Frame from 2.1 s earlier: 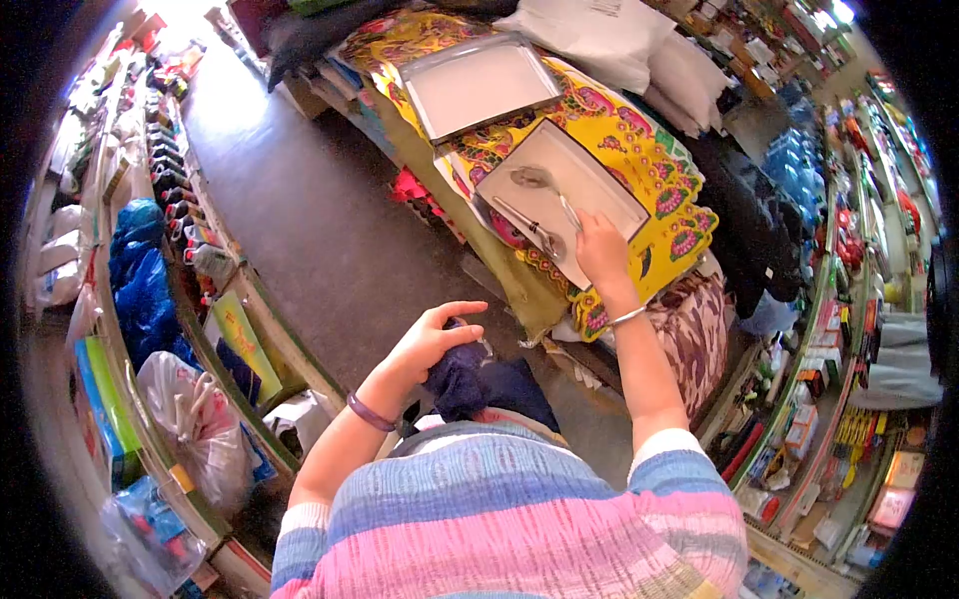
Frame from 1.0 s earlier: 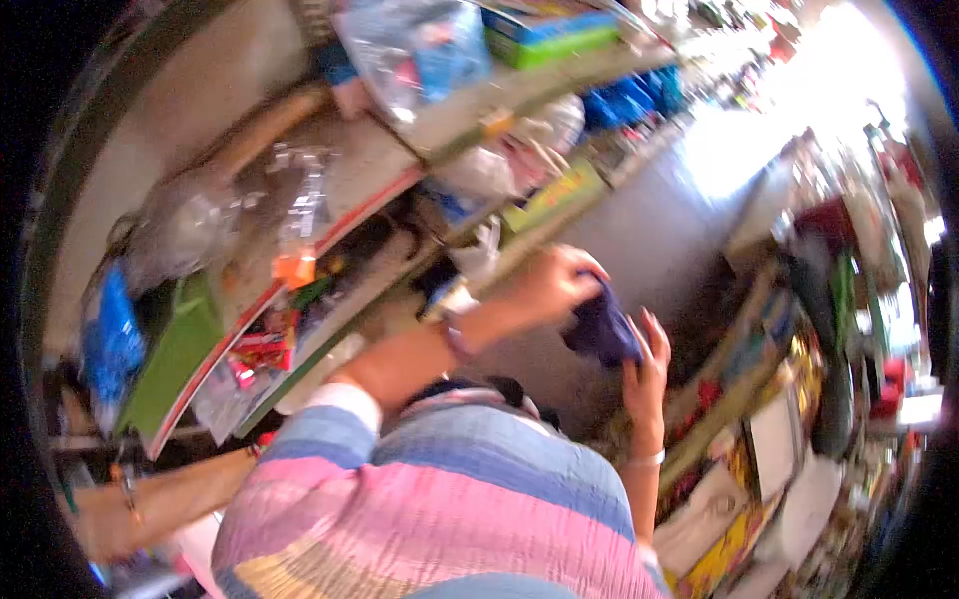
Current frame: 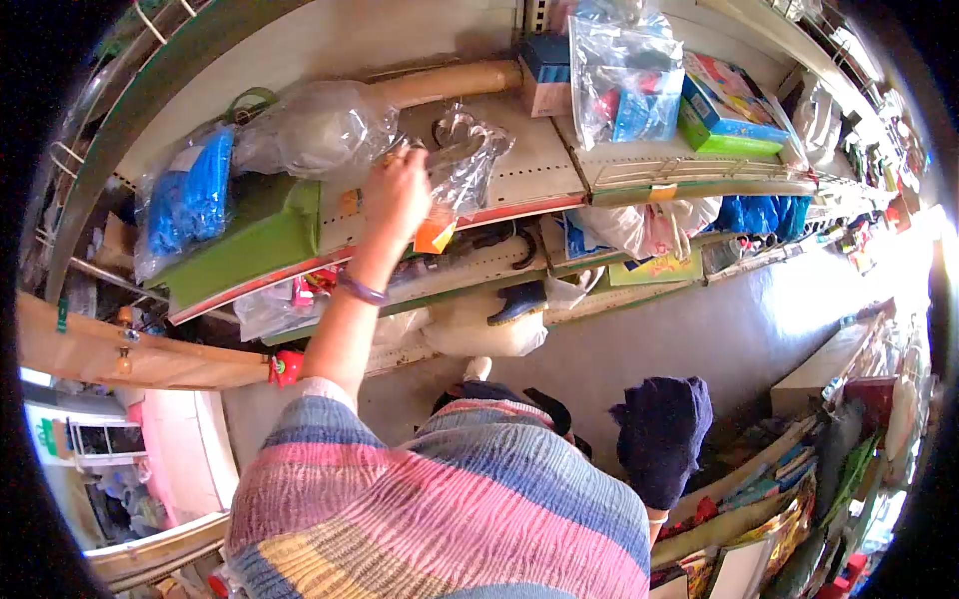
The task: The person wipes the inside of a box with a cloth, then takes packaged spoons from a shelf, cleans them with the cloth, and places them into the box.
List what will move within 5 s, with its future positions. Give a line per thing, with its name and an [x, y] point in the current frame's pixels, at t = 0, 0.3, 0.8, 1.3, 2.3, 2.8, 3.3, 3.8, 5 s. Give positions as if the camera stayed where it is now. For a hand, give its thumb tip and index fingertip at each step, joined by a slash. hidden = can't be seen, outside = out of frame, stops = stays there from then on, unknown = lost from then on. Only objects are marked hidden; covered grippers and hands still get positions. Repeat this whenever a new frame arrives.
dark blue cloth: [662, 434] [658, 421] [658, 433] [729, 418] [725, 465] [737, 482] [714, 488] [734, 505] [703, 501]
spoon in clear sleeve with orange label: [402, 177] [399, 171] [424, 157] [672, 314] [713, 418] [699, 436] [718, 424] [712, 436] [715, 455]
left hand: [426, 176]/[429, 158] [407, 180]/[401, 172] [421, 167]/[406, 168] [642, 328]/[634, 332] [673, 425]/[667, 423] [667, 435]/[661, 433] [682, 432]/[675, 434] [674, 457]/[670, 455] [680, 473]/[673, 468]
right hand: [656, 397]/[658, 384] [654, 397]/[656, 381] [664, 410]/[670, 385] [718, 402]/[741, 360] [711, 436]/[743, 418] [730, 457]/[758, 442] [714, 457]/[748, 439] [746, 470]/[756, 463] [716, 474]/[736, 463]

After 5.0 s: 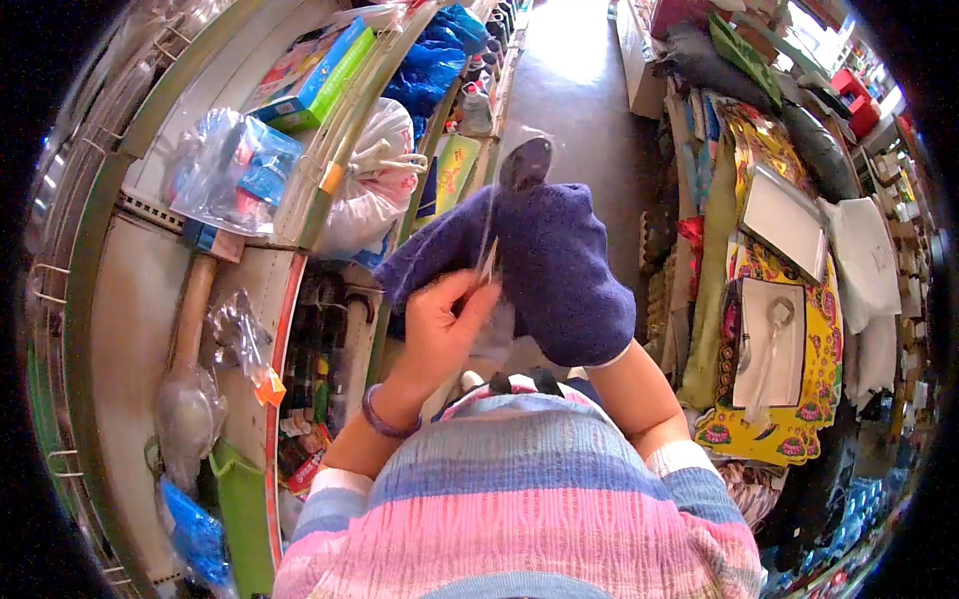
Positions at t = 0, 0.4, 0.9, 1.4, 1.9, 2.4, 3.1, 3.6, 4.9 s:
dark blue cloth: [542, 270] [545, 270] [524, 294] [549, 305] [502, 270] [568, 236] [546, 235] [567, 267] [552, 269]
spoon in clear sleeve with orange label: [494, 240] [501, 217] [453, 254] [418, 214] [477, 182] [503, 189] [460, 221] [449, 226] [561, 203]
left hand: [489, 289]/[485, 293] [488, 275]/[488, 297] [448, 187]/[447, 195] [369, 144]/[367, 151] [415, 196]/[410, 190] [422, 221]/[416, 212] [441, 165]/[447, 159] [423, 171]/[427, 164] [490, 227]/[492, 208]
right hand: [512, 246]/[507, 218] [500, 241]/[498, 223] [478, 293]/[478, 278] [503, 311]/[507, 293] [451, 250]/[453, 233] [528, 193]/[536, 188] [520, 252]/[499, 210] [522, 266]/[517, 253] [503, 252]/[517, 230]

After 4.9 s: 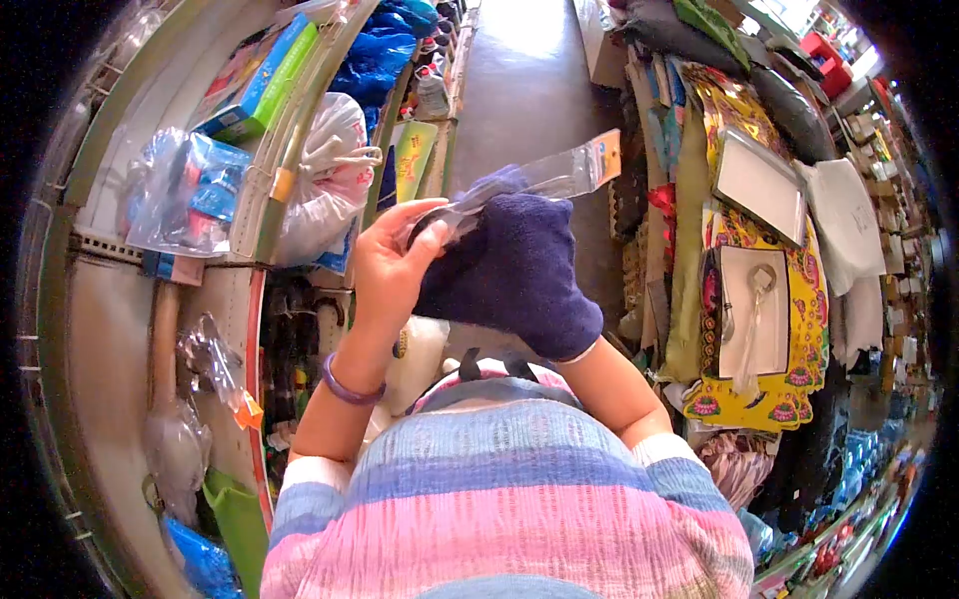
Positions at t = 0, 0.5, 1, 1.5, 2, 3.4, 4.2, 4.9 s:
dark blue cloth: [512, 267] [589, 246] [584, 253] [534, 268] [569, 280] [733, 463] stops
spoon in clear sleeve with orange label: [517, 192] [540, 187] [499, 162] [520, 151] [451, 162] [735, 311] stops
left hand: [441, 226]/[442, 205] [440, 244]/[439, 233] [413, 224]/[414, 214] [455, 243]/[454, 237] [435, 253]/[432, 242] [735, 270]/[738, 264] [597, 282]/[600, 276] [225, 398]/[214, 396]
right hand: [457, 253]/[470, 226] [541, 215]/[569, 191] [537, 209]/[538, 206] [485, 243]/[498, 231] [541, 261]/[560, 241] [748, 349]/[759, 340] [670, 307]/[673, 294] [227, 357]/[226, 341]

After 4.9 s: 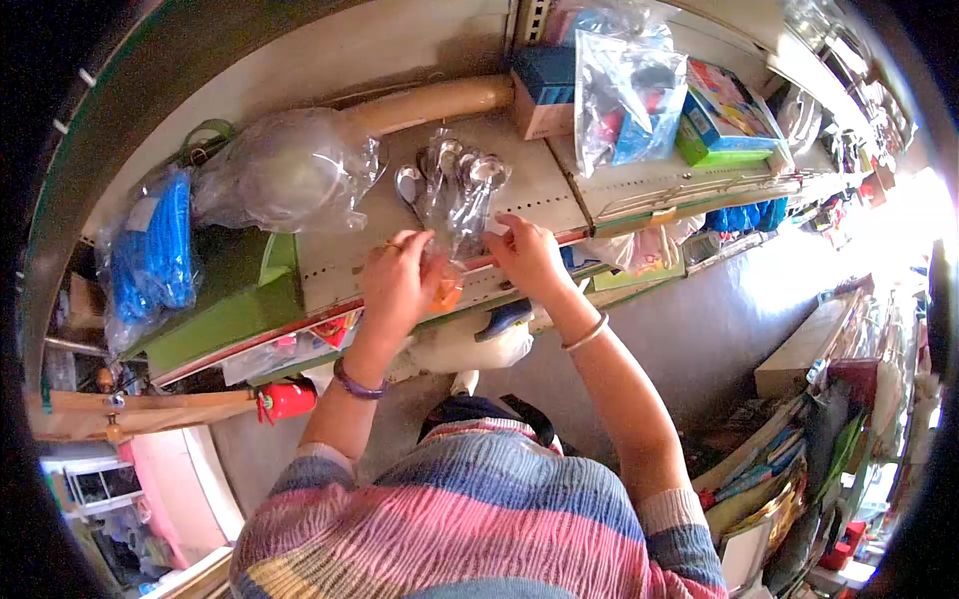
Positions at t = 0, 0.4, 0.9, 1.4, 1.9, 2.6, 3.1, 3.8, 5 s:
dark blue cloth: outside outside outside outside outside outside outside [757, 588] [701, 528]
small ladle in clear plastic sleeve: [472, 210] [475, 207] [509, 175] [673, 337] [733, 466] [732, 536] [724, 551] [728, 580] [719, 509]
left hand: [441, 258]/[432, 235] [457, 253]/[453, 232] [498, 246]/[498, 242] [625, 386]/[622, 386] [708, 486]/[691, 499] [717, 531]/[704, 548] [714, 547]/[706, 563] [715, 565]/[698, 578] [717, 509]/[714, 506]
right hand: [491, 239]/[503, 224] [492, 220]/[493, 212] [526, 213]/[527, 200] [718, 330]/[705, 335] [736, 499]/[735, 487] outside outside outside/[763, 593] [730, 524]/[746, 514]

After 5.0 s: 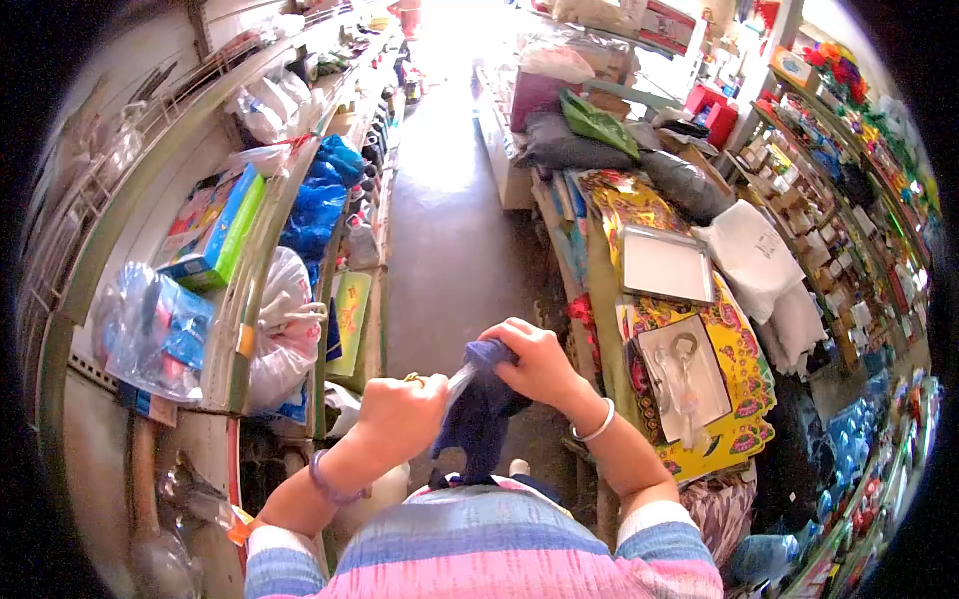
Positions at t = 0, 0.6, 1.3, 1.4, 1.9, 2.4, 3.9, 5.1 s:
dark blue cloth: [479, 404] [462, 372] [484, 382] [484, 387] [487, 420] [541, 374] [528, 376] [568, 331]
small ladle in clear plastic sleeve: [457, 383] [483, 347] [471, 312] [470, 314] [440, 382] [421, 323] [473, 349] [433, 382]
left hand: [439, 396]/[431, 401] [457, 379]/[452, 380] [456, 388]/[461, 395] [458, 388]/[461, 395] [427, 368]/[425, 351] [376, 363]/[374, 342] [435, 385]/[427, 374] [396, 391]/[395, 381]
right hand: [497, 359]/[488, 338] [487, 354]/[473, 349] [465, 363]/[463, 353] [461, 375]/[459, 366] [476, 410]/[471, 390] [590, 349]/[561, 332] [529, 322]/[524, 307] [572, 293]/[571, 269]

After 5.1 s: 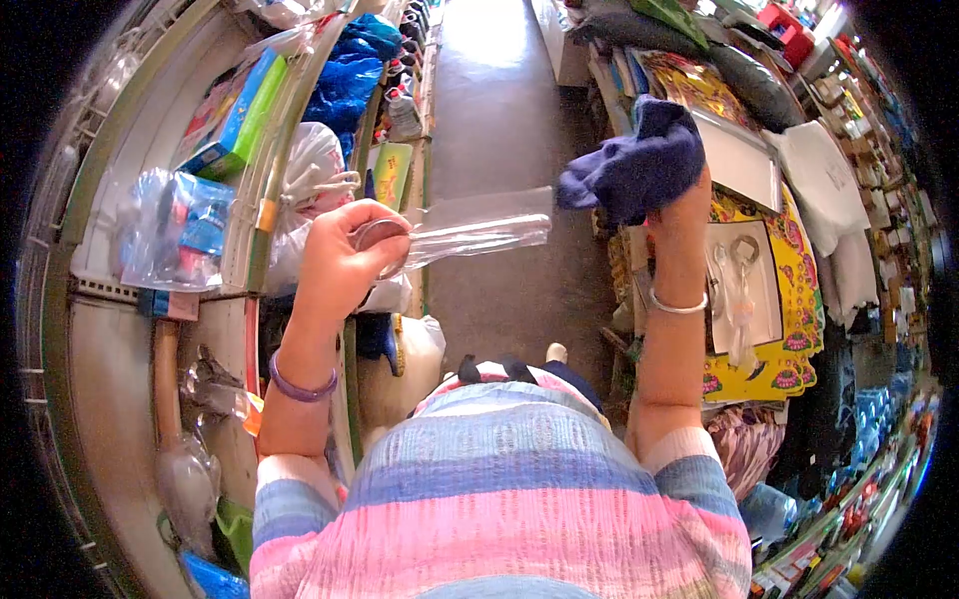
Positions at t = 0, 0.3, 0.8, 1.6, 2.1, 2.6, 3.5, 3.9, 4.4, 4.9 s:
dark blue cloth: [637, 165] [559, 219] [517, 262] [523, 228] [493, 213] [527, 208] [529, 215] [596, 173] [504, 215] [532, 188]
small ladle in clear plastic sleeve: [457, 234] [478, 241] [467, 241] [478, 102] [496, 121] [514, 121] [531, 132] [494, 148] [523, 145] [516, 153]
left hand: [409, 243]/[409, 231] [438, 226]/[434, 221] [456, 231]/[452, 222] [416, 159]/[420, 149] [456, 182]/[454, 173] [464, 183]/[463, 175] [484, 194]/[482, 186] [455, 208]/[451, 203] [473, 199]/[463, 182] [469, 205]/[462, 198]
right hand: [637, 142]/[636, 116] [546, 223]/[521, 157] [519, 241]/[496, 220] [529, 195]/[509, 160] [492, 170]/[493, 156] [541, 157]/[538, 129] [535, 159]/[529, 148] [652, 125]/[628, 113] [492, 190]/[492, 150] [520, 155]/[523, 124]

